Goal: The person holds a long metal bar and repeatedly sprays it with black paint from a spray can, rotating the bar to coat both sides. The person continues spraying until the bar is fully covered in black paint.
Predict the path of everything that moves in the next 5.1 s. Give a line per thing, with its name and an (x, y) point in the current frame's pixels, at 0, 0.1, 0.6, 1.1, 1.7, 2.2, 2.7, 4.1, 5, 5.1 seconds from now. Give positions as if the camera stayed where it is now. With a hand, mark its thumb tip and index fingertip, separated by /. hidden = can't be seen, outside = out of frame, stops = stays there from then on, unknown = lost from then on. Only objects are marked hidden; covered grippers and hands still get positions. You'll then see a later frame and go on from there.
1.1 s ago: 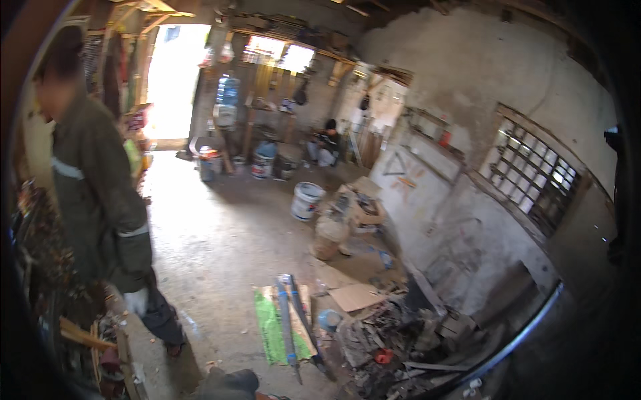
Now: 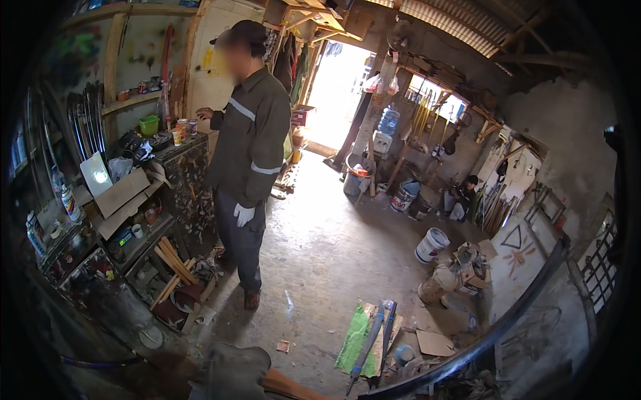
long black metal bar: (496, 332) (496, 328) (495, 333) (484, 337) (469, 377) (478, 393) outside outside outside outside
left hand: (353, 392)/(344, 392) (353, 392)/(344, 392) (352, 395)/(342, 394) (349, 397)/(340, 394) (340, 348)/(336, 344) (336, 370)/(340, 364) (367, 382)/(367, 376) (335, 374)/(329, 367) outside/(343, 399) outside/(343, 399)
right hand: outside/(464, 393) outside/(463, 393) outside/(459, 393) outside unknown

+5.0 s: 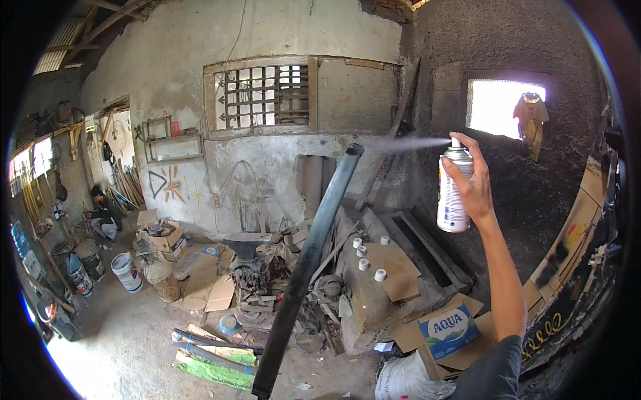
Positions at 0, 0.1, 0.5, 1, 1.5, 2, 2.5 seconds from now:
long black metal bar: (306, 265) (304, 265) (298, 262) (298, 258) (297, 260) (316, 244) (336, 231)
white spray paint can: (454, 188) (453, 186) (510, 175) (468, 276) (431, 328) (398, 381) (398, 384)
left hand: outside outside outside (243, 376)/(248, 385) (263, 352)/(269, 358) (286, 332)/(284, 334) (346, 359)/(338, 368)
right hand: (449, 164)/(455, 139) (448, 166)/(453, 141) (525, 164)/(512, 148) (471, 264)/(470, 249) (445, 318)/(435, 295) (407, 360)/(406, 358) (405, 364)/(407, 364)

